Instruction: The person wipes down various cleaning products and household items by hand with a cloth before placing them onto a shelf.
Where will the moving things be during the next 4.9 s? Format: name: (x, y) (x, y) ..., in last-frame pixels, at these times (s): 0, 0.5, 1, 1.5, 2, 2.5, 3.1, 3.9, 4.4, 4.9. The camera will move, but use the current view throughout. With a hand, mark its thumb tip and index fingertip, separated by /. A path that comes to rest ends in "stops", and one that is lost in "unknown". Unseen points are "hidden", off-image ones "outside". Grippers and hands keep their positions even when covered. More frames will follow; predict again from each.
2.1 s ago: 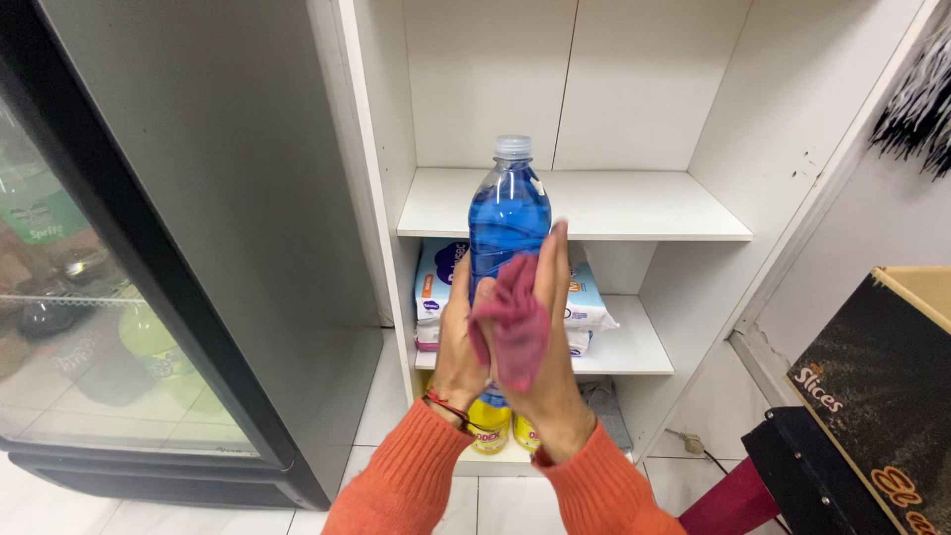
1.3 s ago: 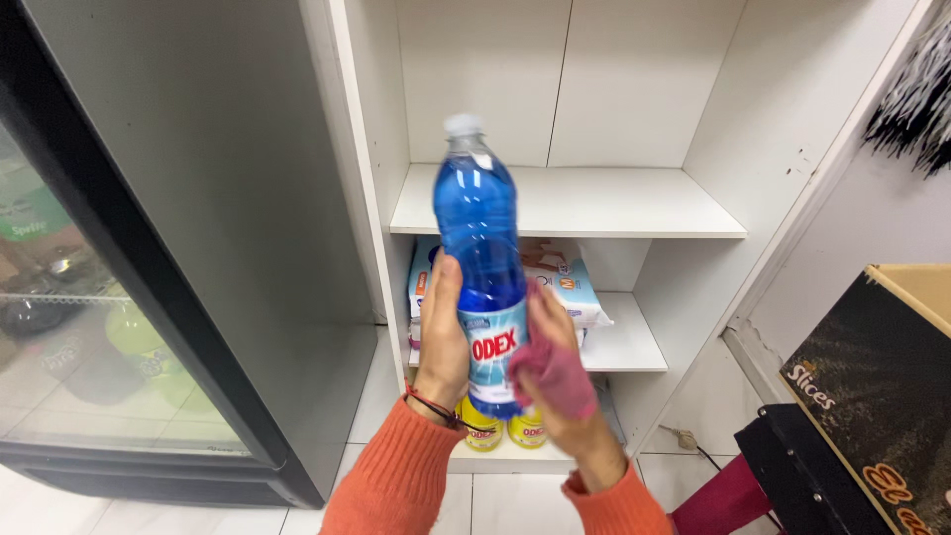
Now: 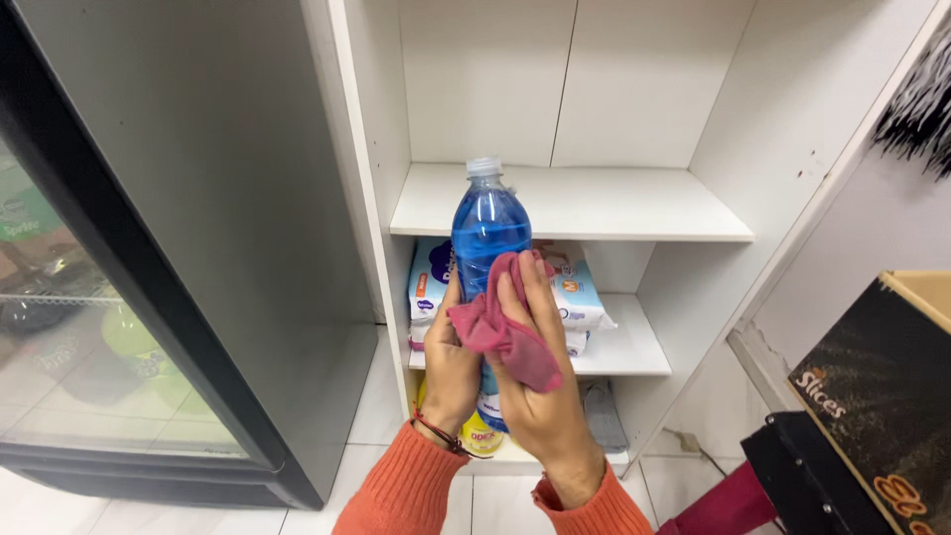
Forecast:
blue Odex cleaner bottle: (490, 282) (472, 283) (508, 276) (513, 143) (483, 120) (454, 112) (426, 106) stops
pink cleaning cloth: (505, 324) (548, 418) (557, 369) (531, 245) (508, 220) (476, 210) (450, 211) (493, 228) (678, 346) outside
left hand: (498, 309)/(469, 256) (437, 284)/(468, 254) (475, 267)/(504, 243) (457, 236)/(449, 214) (465, 240)/(448, 231) (465, 240)/(444, 232) (462, 242)/(443, 231) (471, 241)/(451, 236) (470, 235)/(452, 248) (619, 294)/(587, 267)
right hand: (487, 339)/(504, 273) (543, 409)/(528, 366) (487, 342)/(486, 315) (473, 193)/(513, 187) (455, 174)/(495, 161) (430, 185)/(467, 153) (411, 185)/(439, 162) (460, 202)/(486, 175) (657, 300)/(654, 287) outside

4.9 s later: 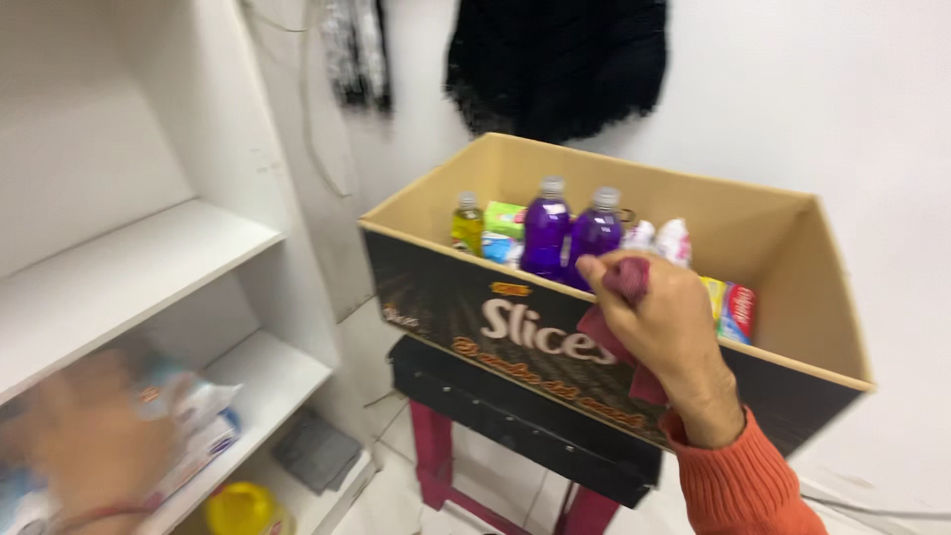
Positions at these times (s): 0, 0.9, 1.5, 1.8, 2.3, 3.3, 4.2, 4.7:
pink cleaning cloth: (621, 320) (606, 269) (647, 225) (678, 171) (304, 278) outside outside outside
purple Odex cleaner bottle: (593, 253) (584, 243) (626, 199) (613, 102) (97, 299) outside outside outside
left hand: (188, 380)/(129, 380) (567, 260)/(565, 238) (595, 247)/(567, 201) (564, 209)/(501, 84) (176, 324)/(105, 297) outside outside outside
right hand: (585, 265)/(593, 269) (581, 214)/(613, 201) (633, 142)/(667, 119) (670, 43)/(688, 0) (241, 108)/(176, 163) (64, 468)/outside outside outside

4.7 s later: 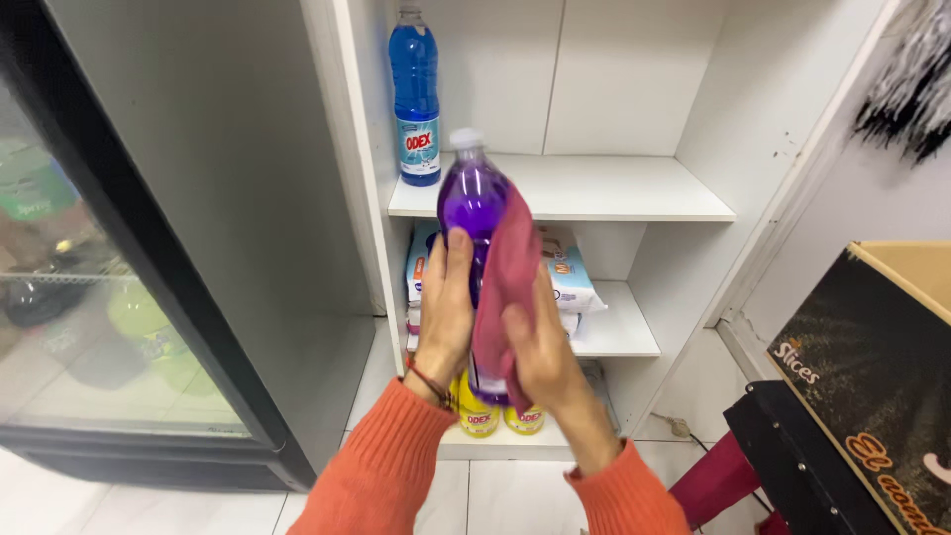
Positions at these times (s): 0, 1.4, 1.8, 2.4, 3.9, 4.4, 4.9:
pink cleaning cloth: (508, 294) (512, 342) (482, 306) (536, 396) (521, 202) (506, 211) (502, 211)
purple Odex cleaner bottle: (478, 267) (474, 272) (474, 289) (449, 278) (495, 104) (477, 97) (475, 97)
left hand: (460, 231)/(480, 229) (483, 241)/(477, 225) (446, 267)/(485, 232) (458, 235)/(434, 231) (474, 212)/(450, 198) stops
right hand: (508, 305)/(517, 246) (473, 360)/(527, 288) (482, 281)/(505, 207) (555, 375)/(530, 366) (473, 156)/(493, 128) (465, 162)/(488, 137) (465, 164)/(485, 144)

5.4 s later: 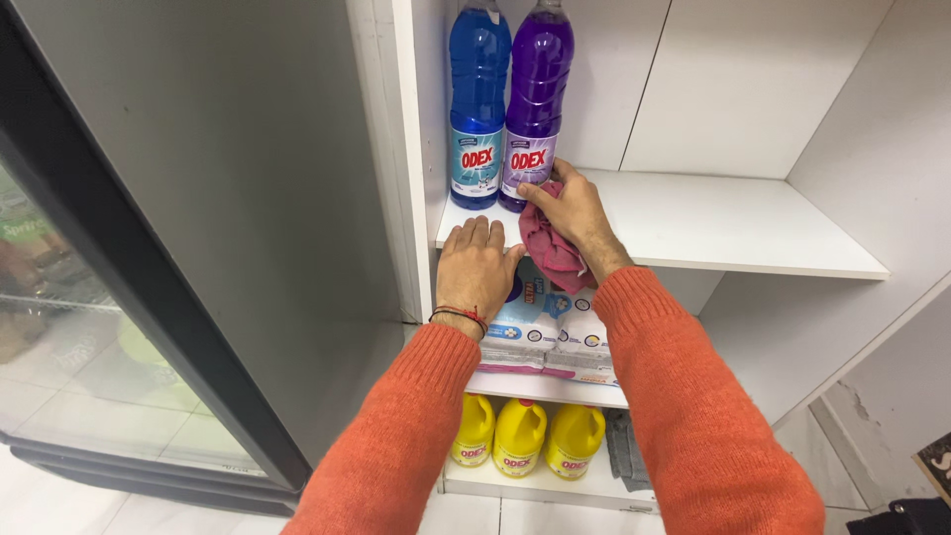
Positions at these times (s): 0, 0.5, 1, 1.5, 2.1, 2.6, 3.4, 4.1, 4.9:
pink cleaning cloth: (551, 244) (609, 291) outside outside outside hidden outside (621, 523) outside
purple Odex cleaner bottle: (535, 108) (551, 122) stops
purple Odex cleaner bottle: hidden hidden outside outside outside hidden (663, 516) (588, 512) (561, 490)
left hand: (525, 242)/(498, 222) (528, 247)/(498, 224) (500, 241)/(483, 247) outside outside outside (635, 459)/(658, 441) (565, 469)/(591, 436) (553, 468)/(547, 405)
right hand: (508, 185)/(538, 159) (598, 241)/(611, 204) outside outside outside unknown

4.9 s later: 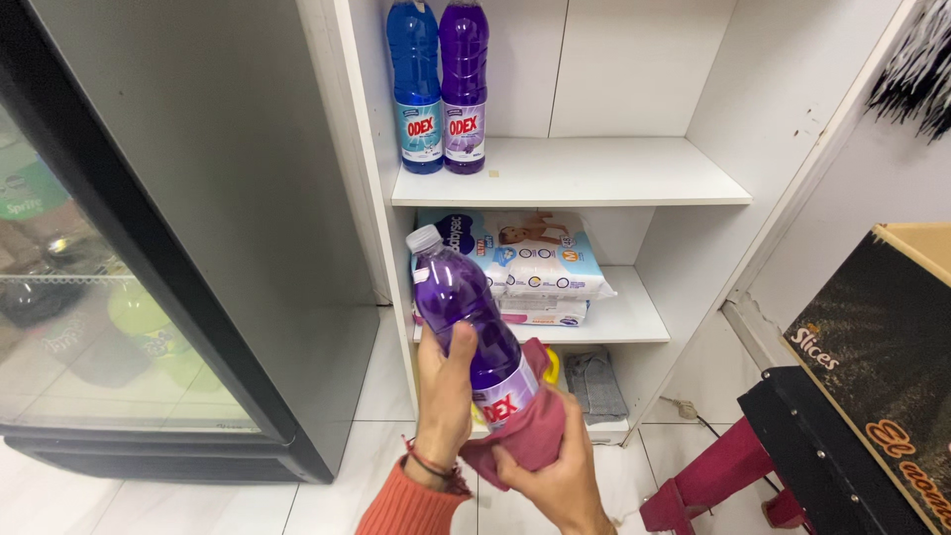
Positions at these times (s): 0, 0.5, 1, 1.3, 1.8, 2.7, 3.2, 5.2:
pink cleaning cloth: (523, 431) (483, 360) (507, 455) (542, 465) (552, 452) (558, 212) (536, 188) outside
purple Odex cleaner bottle: (473, 339) (487, 367) (456, 349) (470, 341) (493, 326) (563, 97) (527, 84) (506, 112)
left hand: (467, 325)/(472, 301) (439, 350)/(484, 324) (407, 321)/(443, 305) (438, 307)/(441, 285) (522, 300)/(475, 278) (487, 212)/(450, 196) (491, 211)/(452, 193) (598, 379)/(602, 379)
right hand: (497, 451)/(542, 385) (510, 304)/(541, 241) (468, 472)/(527, 389) (543, 458)/(548, 419) (511, 425)/(537, 337) (521, 174)/(558, 132) (501, 148)/(529, 114) outside

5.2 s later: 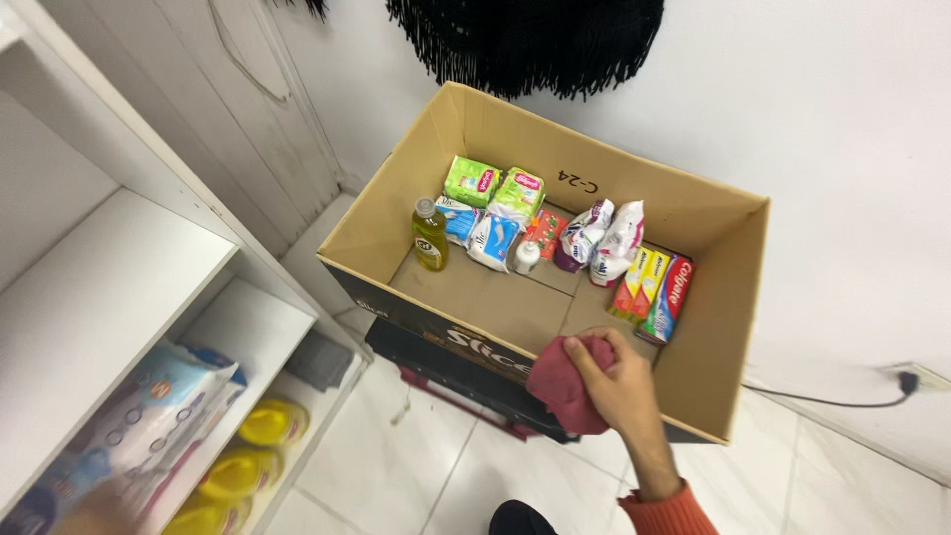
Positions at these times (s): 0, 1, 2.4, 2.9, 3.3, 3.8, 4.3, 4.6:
pink cleaning cloth: (568, 383) (547, 361) (426, 361) outside outside outside outside outside
small yellow Cif dish soap bottle: (429, 238) (429, 238) (282, 381) outside outside outside outside outside
left hand: (270, 509)/(276, 493) (526, 411)/(527, 402) (297, 361)/(249, 332) outside outside outside outside outside
right hand: (570, 341)/(575, 344) (557, 351)/(555, 315) (453, 368)/(450, 292) outside/(90, 530) outside outside outside outside

